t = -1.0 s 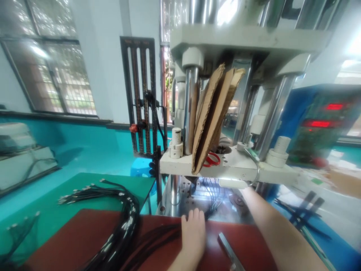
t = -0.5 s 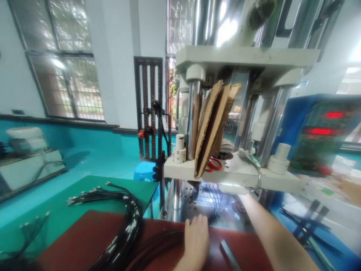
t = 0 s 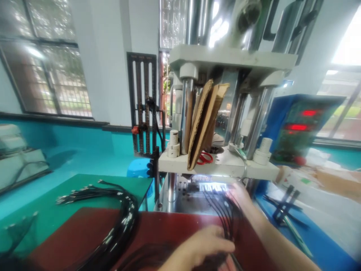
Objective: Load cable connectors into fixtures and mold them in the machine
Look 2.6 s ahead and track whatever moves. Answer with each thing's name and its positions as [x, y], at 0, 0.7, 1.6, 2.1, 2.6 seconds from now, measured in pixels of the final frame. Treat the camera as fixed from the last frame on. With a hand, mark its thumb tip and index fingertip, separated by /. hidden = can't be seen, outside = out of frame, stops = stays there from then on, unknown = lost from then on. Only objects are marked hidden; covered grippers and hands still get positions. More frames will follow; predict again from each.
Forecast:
black cable bunch with molded connectors: [225, 226] outside outside outside outside
metal fixture bar: [213, 188] [244, 206] [278, 262] [283, 264] [283, 264]
white plastic runner strip: [213, 185] outside [240, 235] [274, 212] hidden
left hand: [235, 248]/[237, 252] outside outside outside outside
right hand: [230, 178]/[227, 181] [274, 218]/[275, 221] [300, 270]/[286, 250] [304, 235]/[299, 236] outside

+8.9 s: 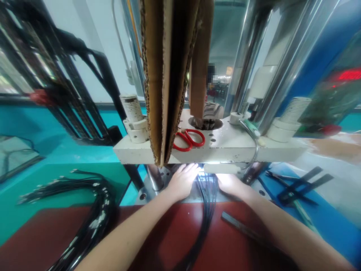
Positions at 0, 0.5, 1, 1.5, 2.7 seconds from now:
left hand: [192, 180]/[200, 170] [185, 164]/[183, 160] [181, 167]/[186, 162] [216, 177]/[215, 164] [210, 172]/[209, 164]

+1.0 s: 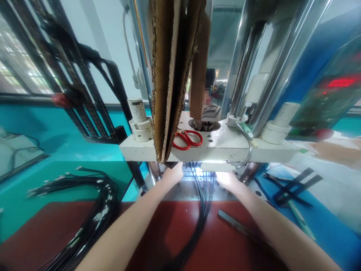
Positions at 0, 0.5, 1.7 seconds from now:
left hand: [181, 167]/[185, 162] [213, 176]/[213, 164] [208, 172]/[207, 164]

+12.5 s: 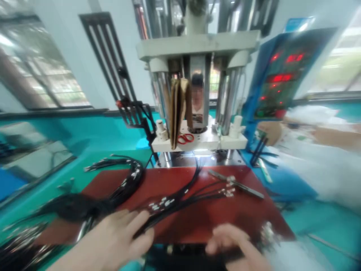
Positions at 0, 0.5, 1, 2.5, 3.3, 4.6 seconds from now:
large bundle of black cables: [113, 226] [181, 219] [193, 203] [194, 205] [194, 204] [196, 201]
left hand: [135, 239]/[153, 236] [211, 238]/[220, 223] [233, 203]/[233, 207] [237, 202]/[234, 205] [234, 188]/[233, 196] [238, 195]/[232, 197]
right hand: [228, 229]/[218, 235] [215, 205]/[207, 199] [239, 176]/[229, 175] [244, 190]/[236, 188] [245, 191]/[239, 187] [241, 193]/[237, 188]

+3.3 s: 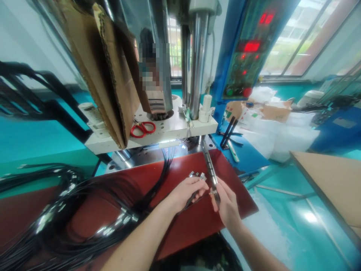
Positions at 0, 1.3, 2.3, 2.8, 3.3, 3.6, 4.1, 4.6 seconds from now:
metal fixture bar: [211, 173] [206, 170] [208, 170] [207, 170] [200, 168] [207, 169] [202, 168] [197, 168]
large bundle of black cables: [161, 213] [164, 208] [162, 208] [163, 207] [158, 209] [155, 213] [155, 214] [152, 215]
left hand: [206, 181]/[206, 189] [210, 186]/[205, 189] [204, 184]/[200, 185] [203, 182]/[200, 189] [204, 182]/[202, 186] [199, 174]/[196, 179] [202, 180]/[196, 184] [201, 178]/[193, 182]
right hand: [218, 181]/[211, 176] [214, 184]/[209, 176] [216, 184]/[211, 177] [215, 184]/[210, 177] [209, 186]/[205, 178] [215, 184]/[211, 177] [212, 185]/[208, 178] [208, 188]/[205, 179]

